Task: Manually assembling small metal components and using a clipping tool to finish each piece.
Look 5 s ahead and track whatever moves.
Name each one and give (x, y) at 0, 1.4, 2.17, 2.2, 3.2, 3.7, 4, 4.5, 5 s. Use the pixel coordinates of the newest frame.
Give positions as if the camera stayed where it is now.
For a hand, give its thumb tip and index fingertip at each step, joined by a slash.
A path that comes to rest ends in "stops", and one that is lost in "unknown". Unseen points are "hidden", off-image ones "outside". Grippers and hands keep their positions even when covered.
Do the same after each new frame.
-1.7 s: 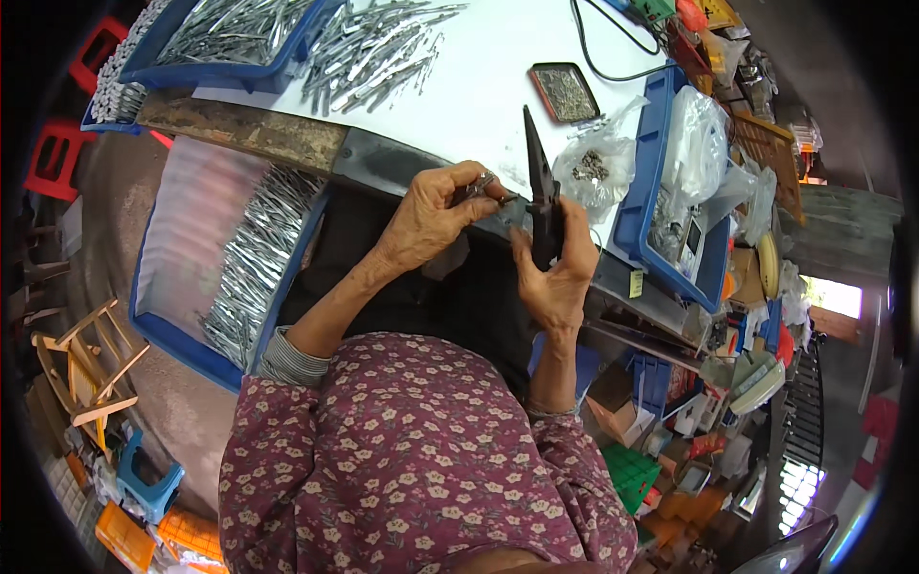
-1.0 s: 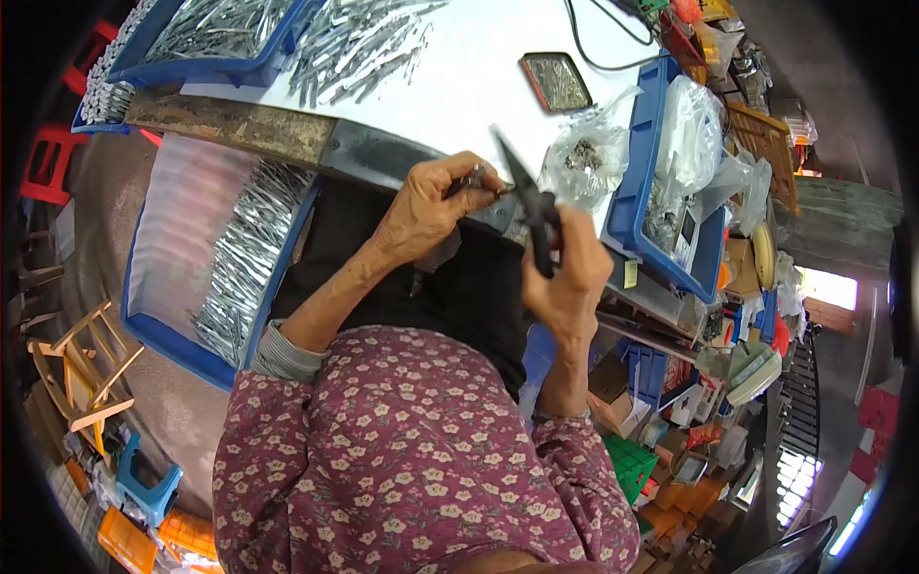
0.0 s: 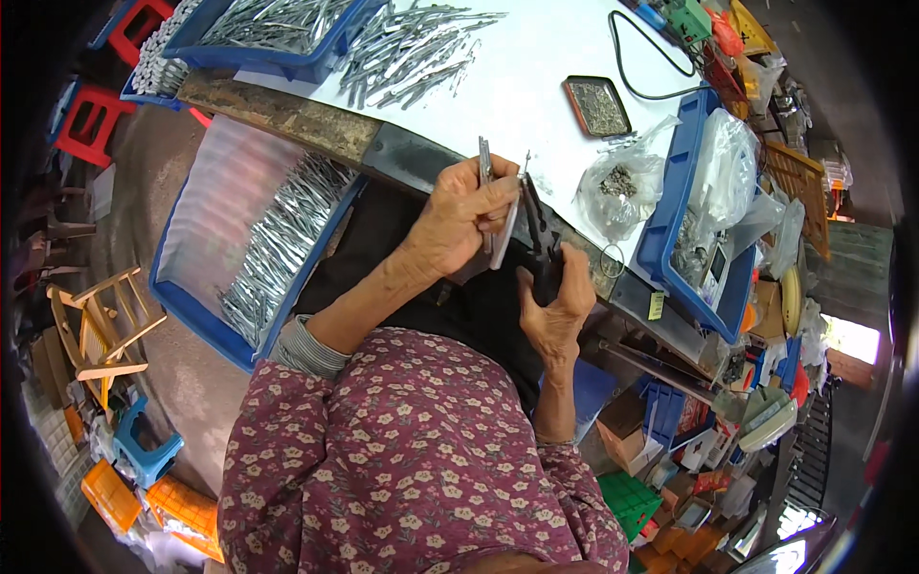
black needle-nose pliers: (541, 240) (465, 259) (492, 271) (494, 271) (496, 255) (513, 249) (553, 215) (557, 204) (617, 214)
small bunch of thin metal rods: hidden hidden hidden hidden (467, 94) (466, 91) (499, 136) (517, 191) (512, 182)
left hand: (513, 178)/(519, 180) (257, 265)/(261, 275) (422, 82)/(421, 77) (422, 80)/(421, 75) (438, 98)/(444, 91) (462, 96)/(466, 84) (497, 138)/(502, 131) (513, 193)/(519, 186) (512, 185)/(517, 179)
right hand: (527, 273)/(557, 244) (461, 318)/(458, 290) (477, 330)/(478, 293) (477, 330)/(479, 294) (474, 309)/(481, 270) (485, 300)/(496, 262) (518, 254)/(546, 227) (539, 242)/(567, 213) (562, 244)/(597, 225)

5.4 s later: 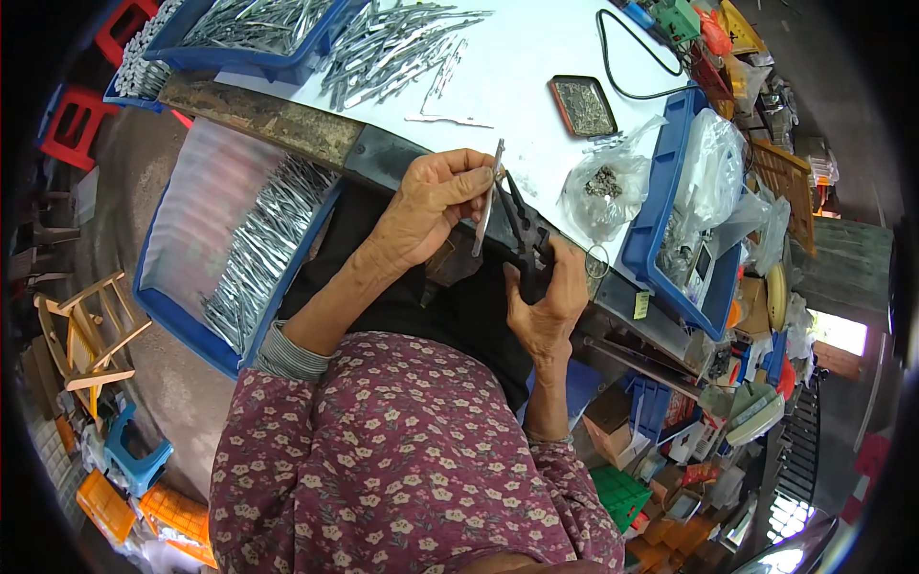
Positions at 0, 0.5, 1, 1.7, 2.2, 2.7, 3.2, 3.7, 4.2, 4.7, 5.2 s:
black needle-nose pliers: (527, 238) (525, 243) (512, 264) (507, 256) (558, 227) (544, 207) (593, 224) (526, 238) (516, 257) (499, 244) (493, 263)
small bunch of thin metal rods: (488, 198) (496, 213) (509, 192) (473, 101) (499, 138) (497, 182) (490, 170) (480, 199) (512, 186) (470, 64) (466, 56)
thin silver metal rod: (448, 119) (448, 119) (448, 119) (465, 120) (511, 149) (512, 194) (506, 178) (492, 207) hidden hidden hidden
left hand: (486, 172)/(499, 171) (501, 183)/(510, 184) (501, 197)/(510, 188) (463, 117)/(471, 97) (505, 155)/(508, 149) (504, 202)/(509, 190) (501, 183)/(507, 173) (490, 176)/(505, 171) (509, 188)/(515, 179) (467, 73)/(457, 73) (453, 73)/(455, 57)
right hand: (514, 267)/(549, 236) (505, 273)/(535, 246) (494, 318)/(493, 290) (486, 302)/(490, 282) (516, 262)/(544, 235) (526, 243)/(558, 216) (541, 252)/(577, 234) (514, 265)/(550, 240) (498, 313)/(494, 287) (491, 296)/(473, 267) (479, 309)/(466, 283)

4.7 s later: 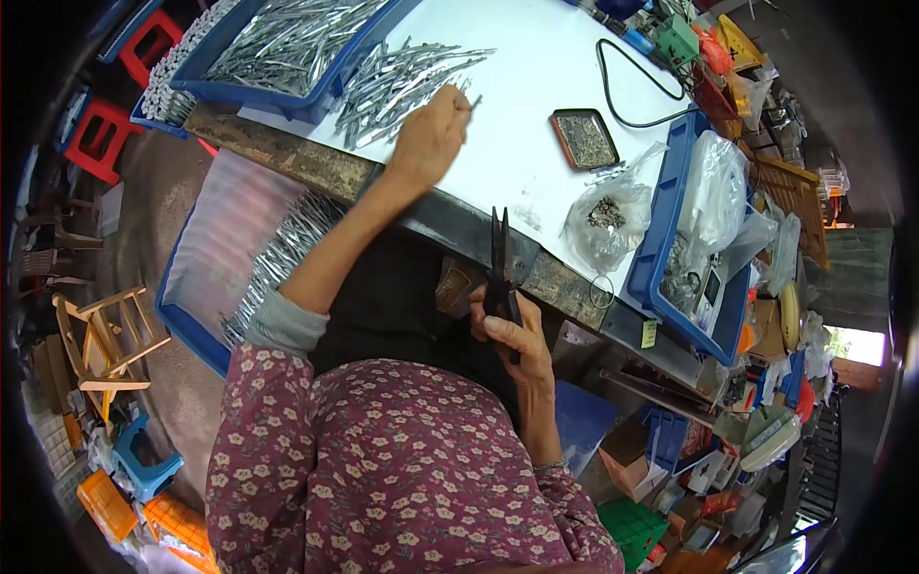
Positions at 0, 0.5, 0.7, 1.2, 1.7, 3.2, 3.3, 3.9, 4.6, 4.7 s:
black needle-nose pliers: (500, 276) (495, 294) (486, 297) (513, 286) (522, 253) (494, 289) (494, 289) (536, 258) (532, 300) (533, 302)
small bunch of thin metal rods: (468, 103) (468, 94) (478, 116) (459, 143) (478, 208) (498, 121) (498, 121) (496, 206) (532, 224) (534, 228)
left hand: (465, 113)/(457, 112) (457, 111)/(458, 96) (467, 136)/(470, 117) (485, 143)/(482, 141) (496, 180)/(507, 184) (496, 136)/(491, 128) (496, 135)/(490, 130) (520, 182)/(524, 186) (512, 229)/(528, 220) (511, 232)/(531, 223)
right hand: (491, 325)/(476, 298) (481, 338)/(471, 314) (475, 341)/(468, 320) (481, 326)/(500, 294) (503, 279)/(542, 257) (487, 331)/(476, 316) (488, 331)/(477, 317) (508, 284)/(549, 265) (522, 333)/(511, 314) (523, 334)/(511, 315)

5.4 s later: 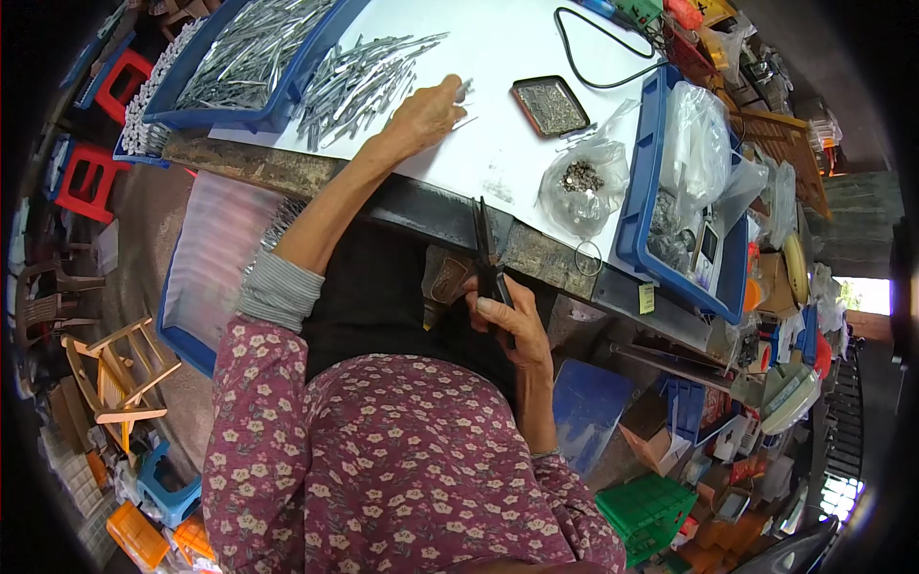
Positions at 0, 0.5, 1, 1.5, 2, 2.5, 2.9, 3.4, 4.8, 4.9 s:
black needle-nose pliers: (488, 268) (483, 271) (499, 238) (495, 247) (488, 261) (485, 275) (460, 299) (436, 300) stops
small bunch of thin metal rods: (461, 92) (467, 103) (434, 200) (430, 212) (443, 191) (444, 224) (234, 280) (231, 343) hidden hidden
thin silver metal rod: (454, 128) (459, 107) (429, 213) (423, 228) (419, 185) hidden hidden hidden hidden hidden
left hand: (461, 115)/(451, 103) (456, 119)/(457, 109) (458, 172)/(467, 174) (449, 183)/(465, 185) (465, 195)/(458, 187) (443, 234)/(441, 216) (228, 253)/(239, 249) (237, 340)/(235, 342) (259, 347)/(256, 351) (252, 346)/(251, 353)
right hand: (484, 301)/(472, 290) (476, 307)/(467, 293) (477, 273)/(512, 241) (485, 278)/(515, 247) (467, 304)/(473, 280) (496, 324)/(475, 302) (466, 329)/(451, 306) (440, 331)/(441, 321) stops

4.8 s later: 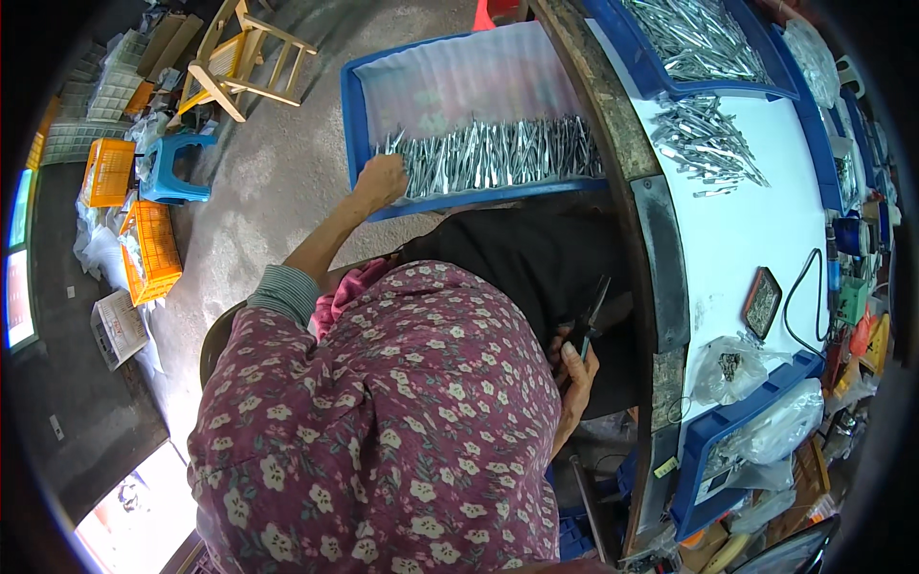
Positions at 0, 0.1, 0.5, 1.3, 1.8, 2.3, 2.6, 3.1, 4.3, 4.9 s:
left hand: (401, 175)/(394, 174) (397, 168)/(387, 170) (397, 145)/(387, 149) (392, 128)/(400, 121) (389, 130)/(393, 123) (389, 138)/(404, 127) (380, 144)/(394, 134) (388, 141)/(398, 139) (381, 145)/(387, 138) (700, 169)/(720, 157)
right hand: (572, 343)/(566, 335) (571, 342)/(564, 334) (571, 341)/(563, 333) (565, 346)/(574, 331) (561, 342)/(570, 330) (559, 338)/(564, 328) (560, 340)/(568, 330) (561, 338)/(570, 330) (550, 336)/(557, 327) (541, 345)/(560, 331)

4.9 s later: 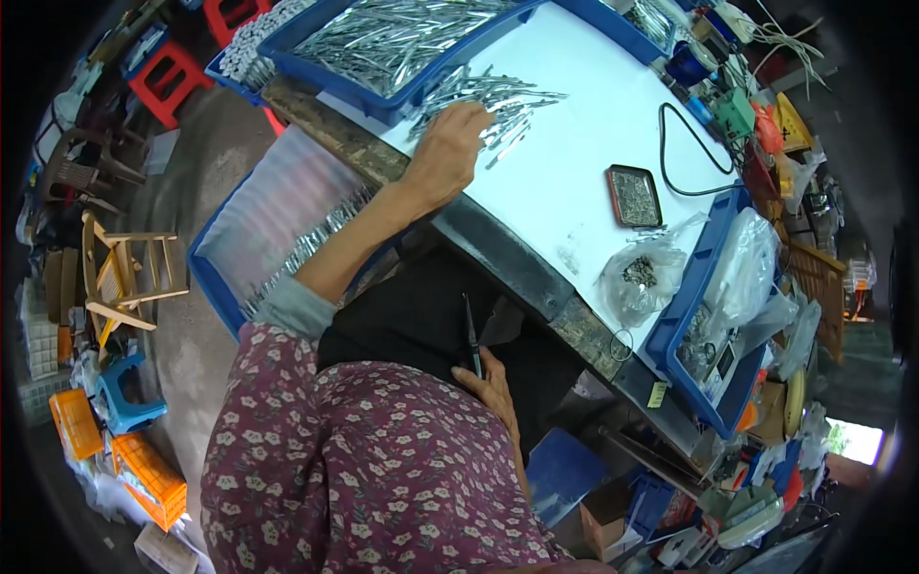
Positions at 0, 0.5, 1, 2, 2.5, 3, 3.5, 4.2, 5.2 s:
black needle-nose pliers: (472, 342) (470, 340) (473, 347) (470, 355) (516, 353) (583, 301) (594, 290) (570, 317) (553, 329)
thin silver metal rod: hidden hidden hidden hidden (546, 176) (557, 239) (554, 271) (536, 267) (564, 259)
left hand: (476, 143)/(486, 118) (499, 170)/(514, 132) (495, 194)/(529, 170) (537, 152)/(539, 139) (553, 171)/(559, 161) (550, 247)/(556, 242) (550, 276)/(555, 273) (539, 241)/(550, 248) (558, 271)/(556, 265)
right hand: (457, 378)/(471, 355) (457, 371)/(467, 350) (458, 374)/(472, 351) (457, 391)/(473, 359) (491, 395)/(502, 353) (548, 327)/(576, 308) (568, 318)/(601, 299) (547, 338)/(585, 315) (517, 360)/(535, 344)

